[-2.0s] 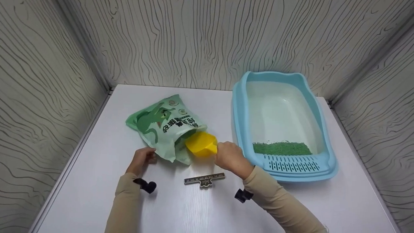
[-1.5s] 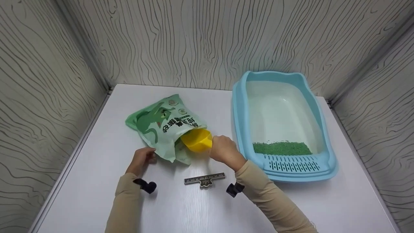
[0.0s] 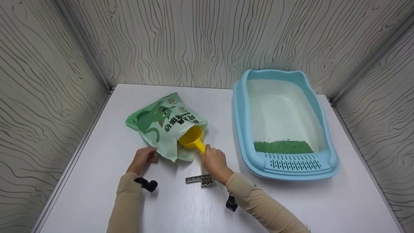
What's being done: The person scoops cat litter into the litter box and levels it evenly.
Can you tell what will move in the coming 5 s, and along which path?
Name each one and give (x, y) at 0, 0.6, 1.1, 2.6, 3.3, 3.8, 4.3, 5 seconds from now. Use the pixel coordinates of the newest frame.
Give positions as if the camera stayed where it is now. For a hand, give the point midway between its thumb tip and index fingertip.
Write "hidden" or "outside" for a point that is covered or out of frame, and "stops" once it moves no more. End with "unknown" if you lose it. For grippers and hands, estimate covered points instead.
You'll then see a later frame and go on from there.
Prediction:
yellow plastic scoop: (193, 138) (196, 139) (196, 139) (200, 145) (205, 150) (211, 151) (217, 153) (224, 150)
right hand: (209, 158) (218, 164) (217, 163) (227, 168) (235, 174) (244, 176) (251, 180) (261, 179)

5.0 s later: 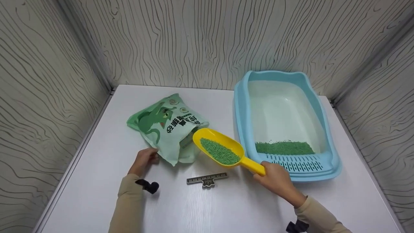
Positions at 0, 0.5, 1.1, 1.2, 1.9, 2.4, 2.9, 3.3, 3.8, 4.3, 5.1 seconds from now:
yellow plastic scoop: (226, 151) (233, 143) (243, 136) (245, 133) (257, 125) (271, 119) (282, 110) (281, 109) (280, 107) (277, 105) (270, 104)
right hand: (263, 180) (271, 175) (280, 165) (282, 163) (293, 157) (306, 151) (314, 142) (311, 137) (307, 131) (301, 126) (289, 123)

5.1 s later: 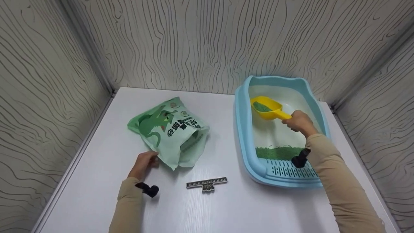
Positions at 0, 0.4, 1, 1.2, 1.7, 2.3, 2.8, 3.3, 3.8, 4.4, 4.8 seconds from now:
yellow plastic scoop: (270, 109) (269, 109) (266, 106) (266, 105) (267, 103) (267, 100) (267, 97) (267, 97) (270, 99) (272, 101) (274, 105)
right hand: (289, 128) (286, 124) (284, 119) (284, 119) (286, 118) (286, 115) (285, 112) (285, 113) (289, 118) (292, 124) (294, 131)

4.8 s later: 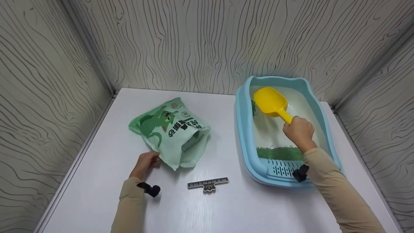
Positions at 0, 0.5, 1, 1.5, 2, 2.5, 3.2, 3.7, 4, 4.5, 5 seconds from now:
yellow plastic scoop: (274, 105) (274, 113) (276, 117) (278, 117) (256, 126) (241, 136) (226, 153) (216, 158) (211, 159) (207, 158) (205, 157)
right hand: (295, 131) (295, 141) (299, 147) (302, 150) (286, 156) (272, 163) (257, 178) (245, 180) (240, 180) (235, 179) (232, 176)

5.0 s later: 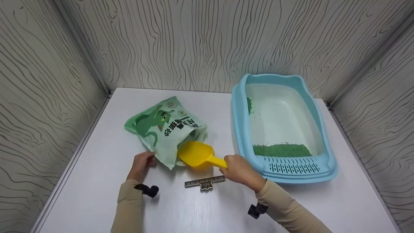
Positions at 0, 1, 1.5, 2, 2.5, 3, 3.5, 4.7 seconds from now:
yellow plastic scoop: (201, 155) (192, 152) (188, 149) stops
right hand: (228, 174) (213, 167) (206, 165) (205, 166) (207, 168) stops

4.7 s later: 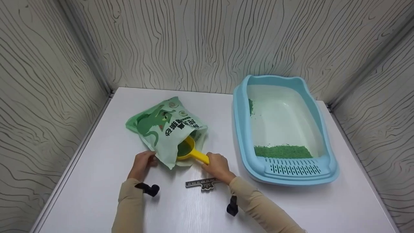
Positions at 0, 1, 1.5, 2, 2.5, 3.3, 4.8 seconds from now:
yellow plastic scoop: (188, 149) (193, 152) (197, 150) (199, 152) (202, 153) (207, 152) (222, 151)
right hand: (210, 169) (219, 172) (223, 171) (227, 173) (232, 174) (241, 174) (262, 173)

